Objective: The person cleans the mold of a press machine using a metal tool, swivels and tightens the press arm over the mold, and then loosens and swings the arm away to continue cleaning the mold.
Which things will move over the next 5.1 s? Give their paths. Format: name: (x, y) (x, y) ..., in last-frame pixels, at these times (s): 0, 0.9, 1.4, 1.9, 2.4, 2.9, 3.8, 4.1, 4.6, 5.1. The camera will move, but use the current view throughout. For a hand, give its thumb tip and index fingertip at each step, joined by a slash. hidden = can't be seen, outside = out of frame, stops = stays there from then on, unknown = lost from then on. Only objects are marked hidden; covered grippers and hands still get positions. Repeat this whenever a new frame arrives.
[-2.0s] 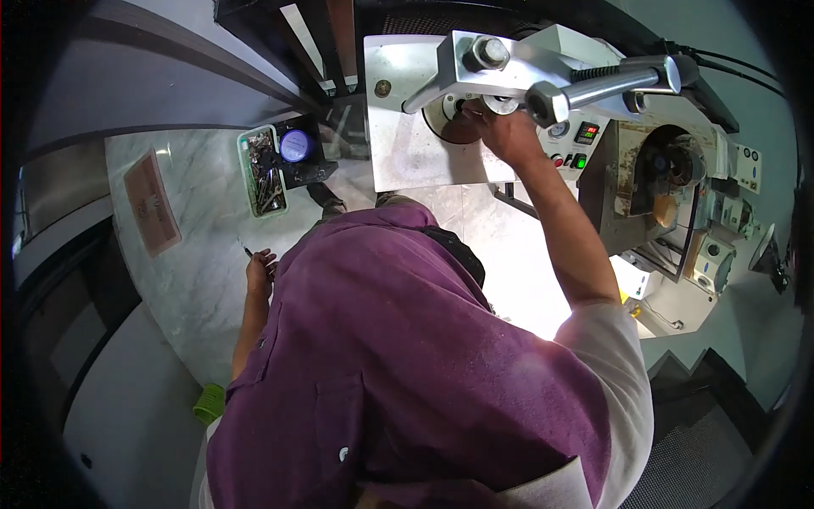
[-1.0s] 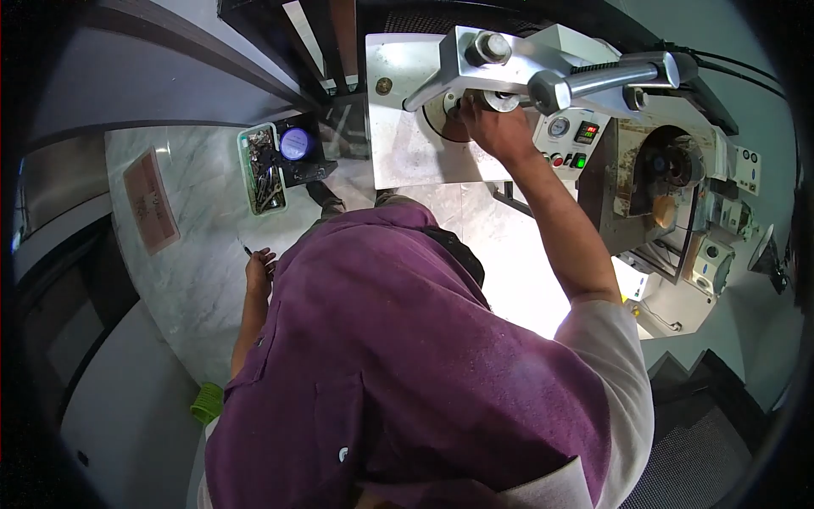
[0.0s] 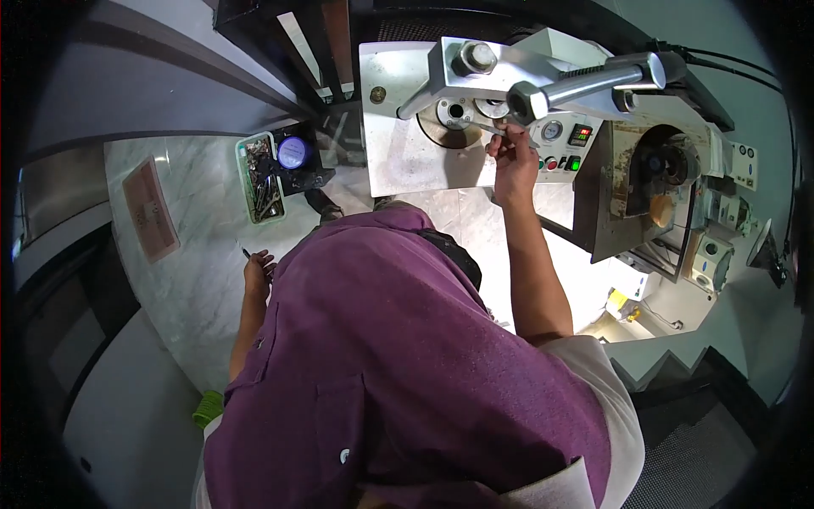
thin metal scalpel: (487, 127) hidden hidden hidden hidden hidden hidden hidden (465, 115) hidden
right hand: (516, 126)/(504, 125) (460, 116)/(464, 104) (458, 111)/(464, 102) (455, 108)/(463, 102) (459, 105)/(464, 100) (467, 97)/(470, 87) (462, 104)/(466, 104) (455, 111)/(458, 104) (472, 105)/(477, 106) (467, 102)/(474, 109)

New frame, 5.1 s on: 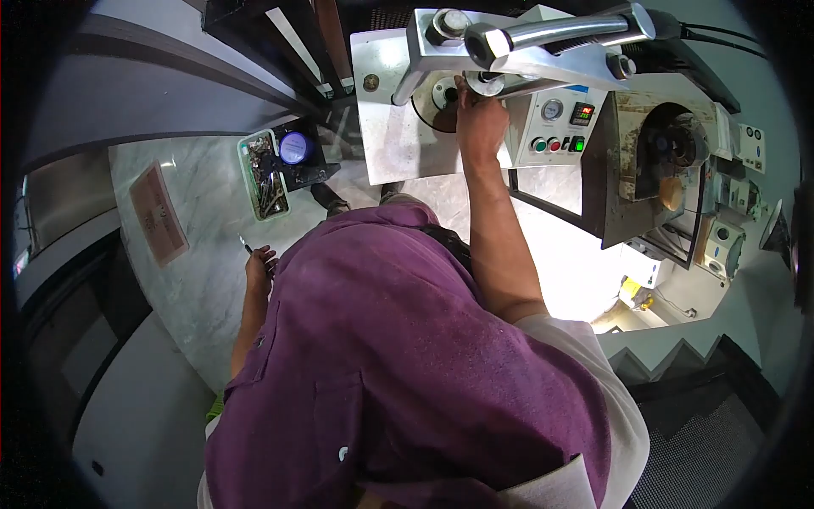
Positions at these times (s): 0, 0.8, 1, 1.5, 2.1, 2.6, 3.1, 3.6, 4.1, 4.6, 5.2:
right hand: (462, 84)/(470, 91) (449, 89)/(451, 84) (456, 97)/(455, 87) (467, 105)/(465, 94) (474, 100)/(472, 87) (474, 99)/(475, 85) (464, 97)/(467, 87) (464, 99)/(462, 83) (461, 90)/(464, 80) (471, 90)/(471, 80) (454, 88)/(456, 74)

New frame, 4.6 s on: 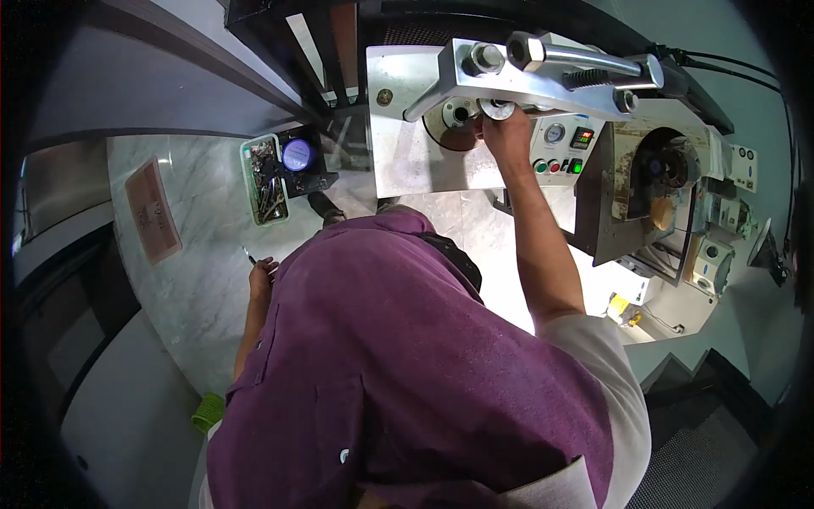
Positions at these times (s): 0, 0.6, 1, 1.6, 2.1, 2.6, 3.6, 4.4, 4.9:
thin metal scalpel: (474, 121) hidden hidden (481, 124) (487, 129) (492, 134) (549, 200) (496, 197) (504, 158)
flat metal scraping tool: (253, 261) (246, 243) (248, 262) (241, 230) (251, 258) (252, 249) (314, 176) (480, 165) (473, 174)
left hand: (266, 261)/(271, 254) (258, 244)/(265, 238) (260, 261)/(267, 255) (253, 231)/(260, 226) (263, 257)/(269, 252) (265, 250)/(270, 244) (316, 173)/(319, 193) (482, 148)/(477, 164) (467, 148)/(474, 174)
right hand: (481, 111)/(481, 102) (465, 109)/(468, 96) (484, 101)/(481, 100) (481, 120)/(481, 111) (469, 104)/(474, 98) (492, 124)/(481, 125) (557, 202)/(549, 194) (488, 210)/(503, 185) (497, 192)/(509, 177)

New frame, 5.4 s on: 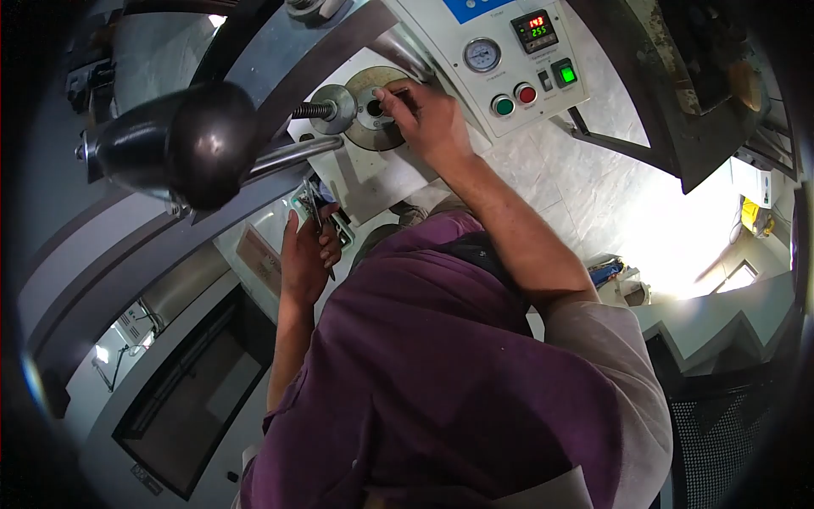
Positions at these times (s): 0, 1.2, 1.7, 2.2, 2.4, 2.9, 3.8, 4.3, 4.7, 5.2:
thin metal scalpel: (397, 97) (377, 96) hidden hidden hidden hidden (319, 233) (296, 235) (303, 230) (310, 241)
flat metal scraping tool: (319, 229) (324, 235) (313, 230) (304, 230) (301, 234) (302, 245) (311, 216) (292, 219) (301, 206) (326, 228)
left hand: (292, 209)/(337, 205) (304, 216)/(340, 215) (294, 217)/(329, 213) (289, 221)/(320, 215) (285, 229)/(315, 220) (288, 238)/(314, 227) (300, 211)/(329, 196) (282, 221)/(305, 204) (293, 216)/(320, 193) (298, 231)/(327, 205)
right hand: (385, 97)/(393, 93) (365, 97)/(375, 98) (353, 88)/(354, 79) (372, 113)/(361, 99) (371, 112)/(372, 101) (374, 96)/(384, 92) (380, 234)/(362, 183) (344, 224)/(334, 199) (340, 206)/(346, 200) (351, 231)/(316, 222)

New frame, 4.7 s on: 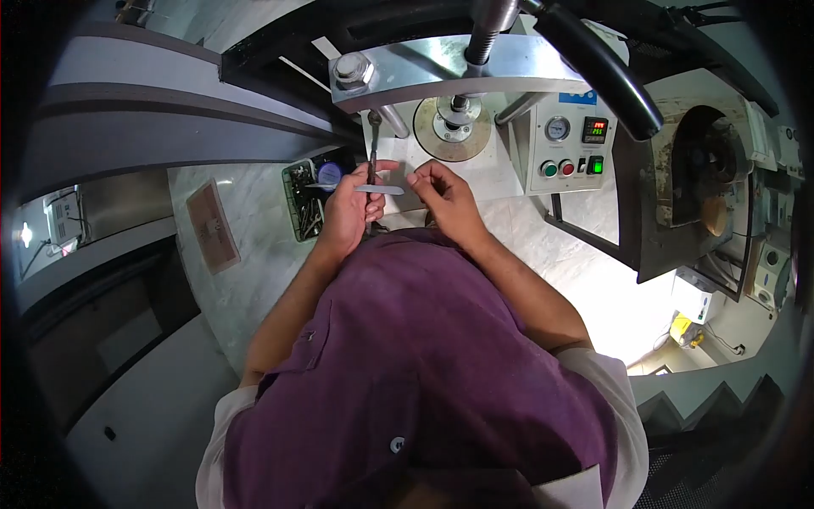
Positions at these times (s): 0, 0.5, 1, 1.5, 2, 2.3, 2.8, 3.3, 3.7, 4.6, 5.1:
thin metal scalpel: (361, 188) (362, 202) (363, 208) (282, 232) (310, 279) (306, 266) (301, 274) (302, 265) (300, 255) (306, 238) (305, 246)
flat metal scraping tool: (373, 165) (384, 197) (417, 199) (494, 147) (471, 130) (460, 128) (458, 130) (487, 154) (479, 133) (478, 133) (478, 121)
left hand: (364, 170)/(393, 163) (359, 186)/(393, 177) (352, 194)/(394, 179) (296, 223)/(309, 219) (314, 275)/(323, 278) (311, 266)/(322, 270) (307, 274)/(317, 278) (307, 265)/(317, 269) (308, 254)/(316, 259) (314, 239)/(319, 242) (313, 247)/(317, 251)
right hand: (408, 184)/(412, 182) (404, 211)/(379, 186) (424, 197)/(419, 181) (499, 143)/(492, 136) (467, 130)/(463, 116) (455, 127)/(456, 113) (461, 124)/(462, 116) (526, 122)/(509, 128) (490, 114)/(488, 116) (500, 124)/(486, 128) (490, 103)/(485, 109)

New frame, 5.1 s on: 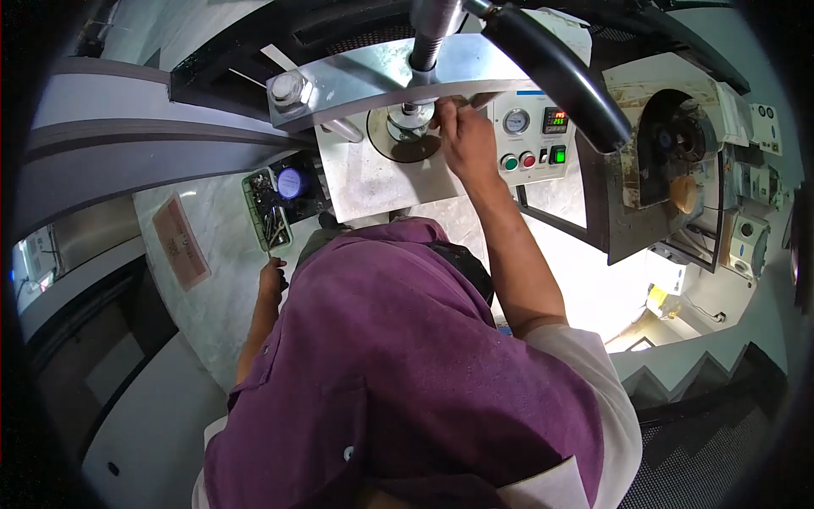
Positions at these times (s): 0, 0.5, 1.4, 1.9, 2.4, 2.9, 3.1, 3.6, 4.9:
thin metal scalpel: (271, 257) (270, 261) (257, 235) (260, 216) (266, 215) (267, 225) (268, 224) (267, 221) (229, 231)
flat metal scraping tool: (432, 121) (450, 133) (446, 139) (456, 128) (461, 131) (471, 136) (455, 136) (443, 140) (398, 143)
left hand: (279, 257)/(283, 262) (277, 260)/(282, 264) (262, 250)/(267, 242) (267, 223)/(269, 225) (272, 223)/(273, 225) (275, 232)/(275, 233) (274, 231)/(276, 234) (274, 228)/(277, 231) (234, 236)/(240, 237)
right hand: (444, 101)/(439, 108) (480, 113)/(459, 123) (477, 132)/(466, 135) (475, 118)/(464, 123) (482, 122)/(469, 129) (499, 130)/(473, 135) (485, 130)/(463, 134) (469, 142)/(444, 134) (418, 150)/(407, 136)

